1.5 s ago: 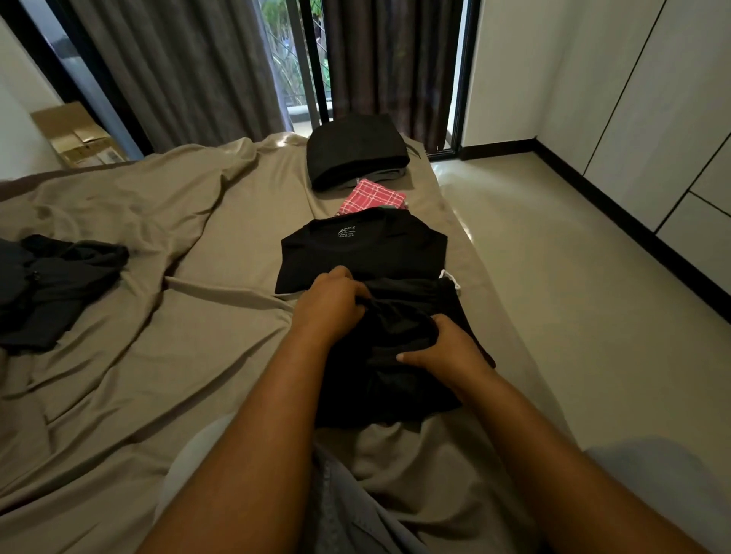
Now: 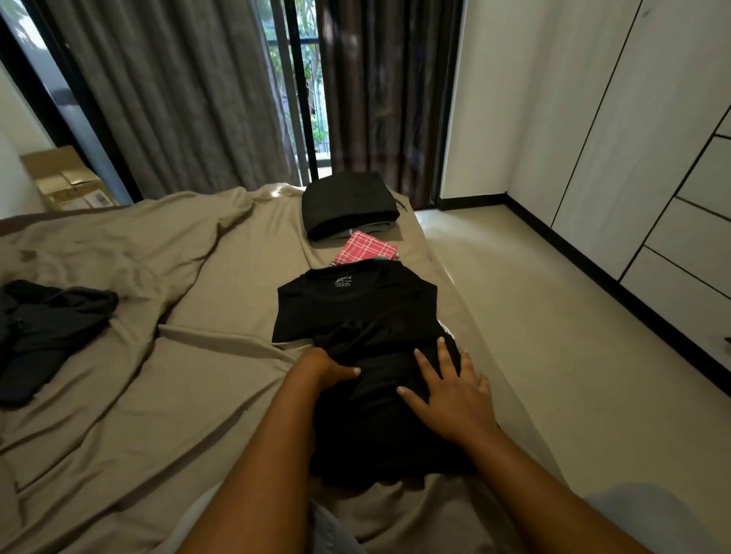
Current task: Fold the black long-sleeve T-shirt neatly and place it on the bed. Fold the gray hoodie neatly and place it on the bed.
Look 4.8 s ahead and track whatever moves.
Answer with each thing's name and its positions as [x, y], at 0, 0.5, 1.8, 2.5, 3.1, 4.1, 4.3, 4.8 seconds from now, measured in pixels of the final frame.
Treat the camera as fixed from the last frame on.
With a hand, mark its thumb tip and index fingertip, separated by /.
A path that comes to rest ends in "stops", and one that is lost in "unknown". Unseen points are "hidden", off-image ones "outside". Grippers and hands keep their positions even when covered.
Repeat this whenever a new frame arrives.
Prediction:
black garment with white drawstring: [386, 406] [411, 393] [369, 296] [257, 203] [253, 216] [251, 224] stops
gray zip hoodie: [40, 340] [40, 340] [40, 340] [40, 340] [40, 340] [40, 340] [40, 340] outside
left hand: [361, 372]/[323, 360] [387, 333]/[379, 324] [311, 287]/[317, 281] [233, 193]/[235, 205] [232, 239]/[206, 225] [3, 482]/outside [21, 445]/outside [34, 387]/[22, 380]
right hand: [402, 388]/[420, 349] [352, 356]/[370, 328] [432, 228]/[407, 233] [291, 189]/[283, 194] [288, 238]/[281, 217] outside/[28, 409] outside/[39, 402] [145, 371]/[132, 383]

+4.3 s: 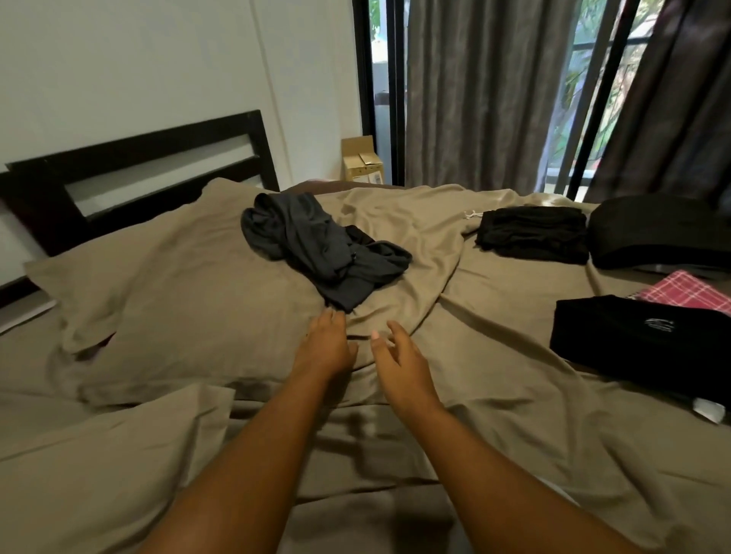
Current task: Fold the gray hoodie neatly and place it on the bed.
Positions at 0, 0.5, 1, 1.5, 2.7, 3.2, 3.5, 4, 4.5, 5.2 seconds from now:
gray zip hoodie: [320, 249] [331, 242] [451, 297] [646, 421] [662, 361] outside [713, 455] [712, 351] outside outside
left hand: [356, 342]/[339, 310] [352, 304]/[345, 296] [458, 386]/[452, 412] [527, 441]/[474, 367] [260, 139]/[284, 145] [710, 214]/[725, 209] [714, 333]/[716, 331] [533, 272]/[554, 271] [663, 310]/[655, 295] [582, 318]/[587, 324]
right hand: [373, 331]/[386, 319] [436, 328]/[415, 333] [471, 312]/[427, 318] [656, 345]/[592, 341] outside [724, 393]/[713, 385] [646, 481]/[652, 489] outside [697, 320]/[675, 286] outside

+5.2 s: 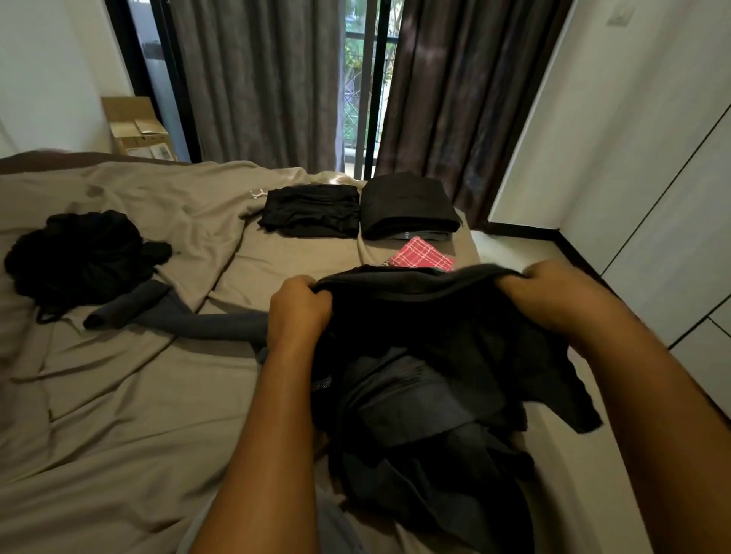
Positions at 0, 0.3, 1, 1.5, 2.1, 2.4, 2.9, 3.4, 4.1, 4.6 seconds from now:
gray zip hoodie: [423, 388] [416, 363] [425, 386] [415, 369] [423, 384] [420, 387] [443, 380] [397, 199] [368, 350] [434, 365]
left hand: [320, 294]/[325, 299] [322, 230]/[353, 233] [408, 310]/[404, 286] [352, 249]/[364, 250] [411, 320]/[416, 306] [429, 327]/[432, 316] [381, 246]/[378, 249] outside [434, 26]/[361, 52] [377, 310]/[366, 248]
right hand: [493, 279]/[507, 301] [487, 233]/[461, 233] [448, 242]/[431, 247] [428, 286]/[420, 262] [459, 329]/[467, 283] [460, 374]/[465, 330] [474, 382]/[471, 376] [728, 107]/[719, 58] [574, 134]/[548, 94] outside

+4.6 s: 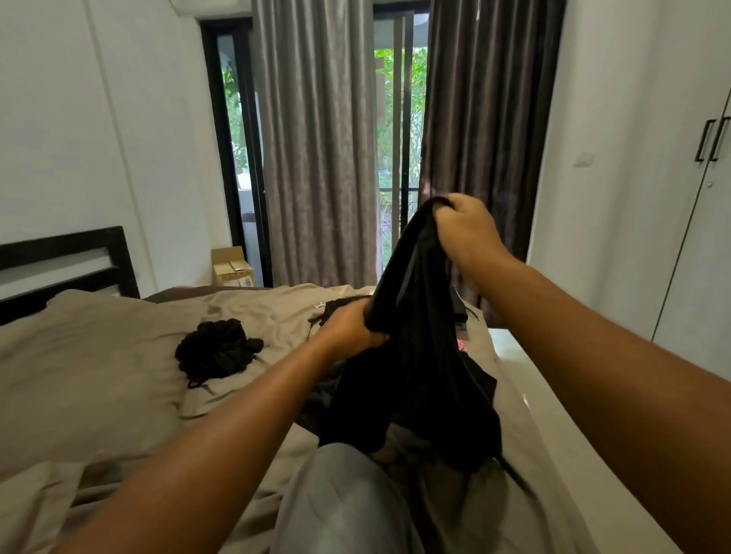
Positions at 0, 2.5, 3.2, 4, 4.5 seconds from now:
gray zip hoodie: [411, 360] [386, 407] [403, 439] [430, 430] [417, 431]
left hand: [387, 340]/[382, 315] [368, 375]/[367, 388] [403, 422]/[379, 413] [433, 414]/[412, 369] [424, 381]/[428, 373]
right hand: [437, 207]/[426, 219] [371, 371]/[381, 367] [434, 460]/[445, 469] [467, 364]/[452, 369] [439, 388]/[434, 385]

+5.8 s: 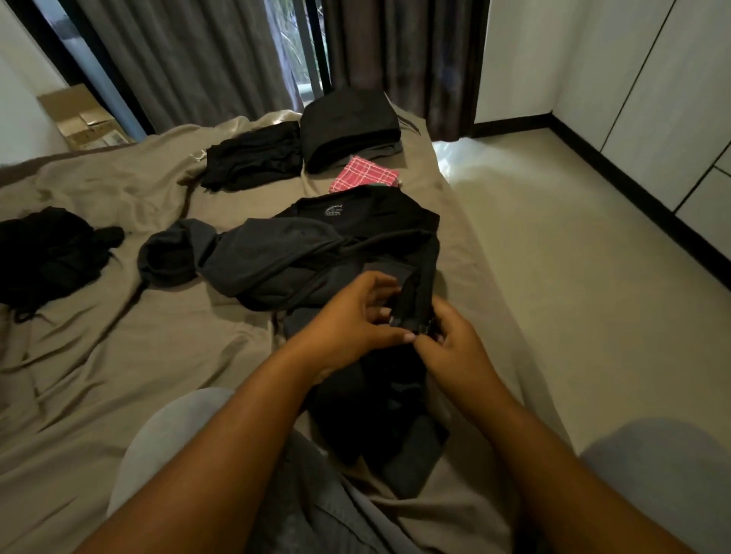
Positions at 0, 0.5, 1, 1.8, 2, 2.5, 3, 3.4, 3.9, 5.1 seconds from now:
gray zip hoodie: [343, 303] [345, 291] [350, 284] [351, 303] [352, 303] [364, 310] [349, 299] stops
left hand: [409, 338]/[402, 285] [389, 299]/[398, 290] [403, 301]/[401, 295] [414, 318]/[412, 361] [422, 318]/[426, 356] [330, 259]/[335, 295] [410, 313]/[408, 320] [417, 300]/[417, 308] [415, 305]/[422, 310] [419, 308]/[423, 315]
right hand: [409, 331]/[405, 295] [425, 307]/[422, 287] [430, 306]/[422, 287] [419, 336]/[421, 333] [427, 334]/[427, 330] [509, 281]/[515, 272] [420, 326]/[410, 320] [426, 313]/[423, 296] [426, 313]/[445, 296] [442, 301]/[451, 304]

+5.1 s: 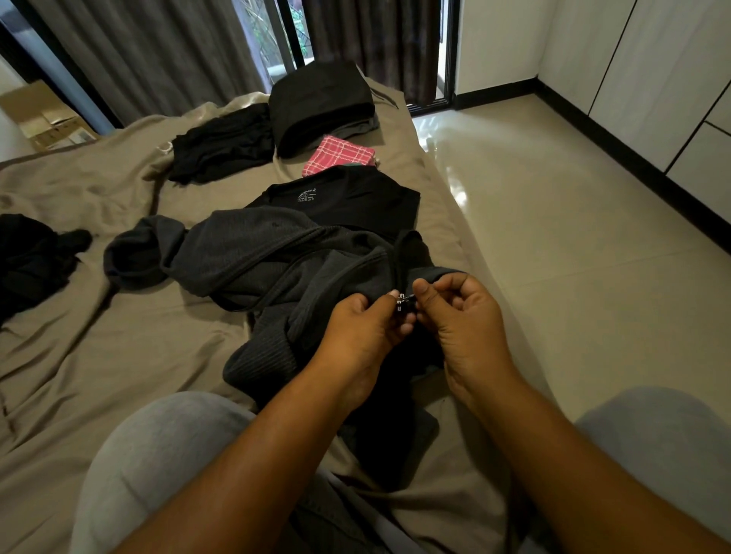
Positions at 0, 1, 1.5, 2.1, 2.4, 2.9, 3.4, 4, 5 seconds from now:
left hand: [395, 293]/[400, 300] [412, 303]/[416, 289] [404, 298]/[405, 294] [389, 293]/[370, 288] [389, 282]/[383, 285] [389, 281]/[390, 285] [384, 277]/[384, 284] [383, 277]/[385, 287] [392, 287]/[399, 291]
right hand: [417, 283]/[429, 285] [421, 281]/[415, 271] [410, 296]/[404, 286] [407, 311]/[394, 303] [401, 301]/[412, 295] [404, 295]/[409, 281] [405, 290]/[407, 280] [402, 292]/[404, 283] [410, 289]/[429, 287]

